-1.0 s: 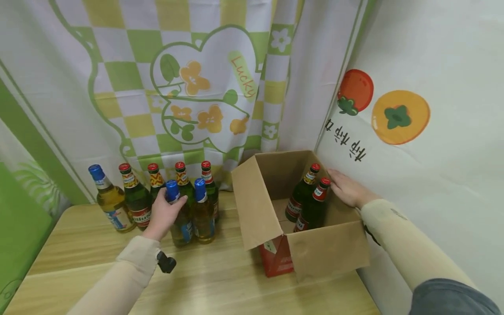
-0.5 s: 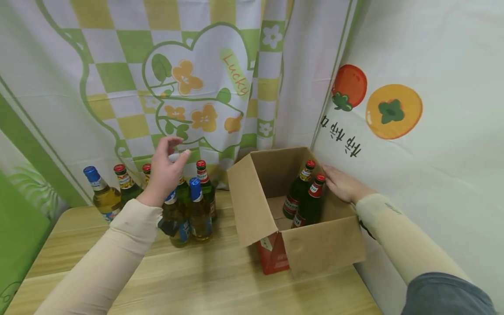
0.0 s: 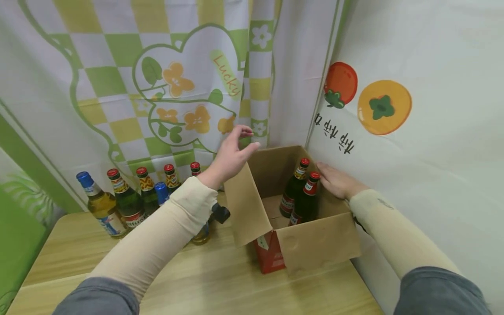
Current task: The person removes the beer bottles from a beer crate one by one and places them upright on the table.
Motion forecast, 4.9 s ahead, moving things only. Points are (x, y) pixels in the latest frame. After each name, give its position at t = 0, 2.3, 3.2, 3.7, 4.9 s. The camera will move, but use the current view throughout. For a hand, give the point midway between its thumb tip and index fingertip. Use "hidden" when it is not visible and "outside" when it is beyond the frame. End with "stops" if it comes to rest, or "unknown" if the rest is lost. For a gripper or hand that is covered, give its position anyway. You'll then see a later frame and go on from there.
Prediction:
green beer bottle with red neck label: (305, 203) (308, 202) (257, 160) (191, 180) (128, 217)
left hand: (259, 138) (326, 173) (276, 90) (213, 117) (137, 172)

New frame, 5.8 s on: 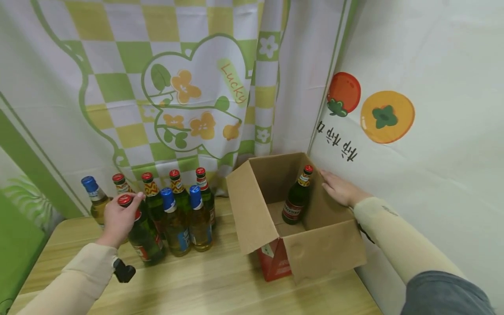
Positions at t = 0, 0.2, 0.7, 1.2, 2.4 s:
green beer bottle with red neck label: (143, 233) (144, 233) (146, 231) (148, 229) (154, 230)
left hand: (148, 194) (148, 195) (153, 193) (153, 192) (186, 132)

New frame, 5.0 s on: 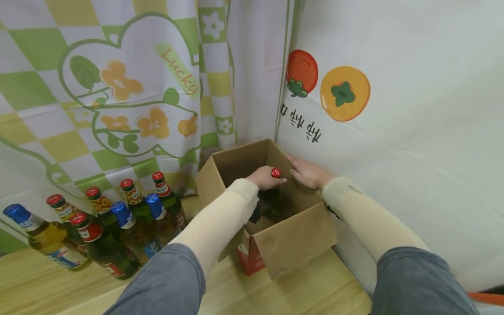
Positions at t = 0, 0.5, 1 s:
green Wusu beer bottle with yellow neck label: (271, 198) (261, 194) (237, 154)
left hand: (285, 180) (277, 164) (250, 96)

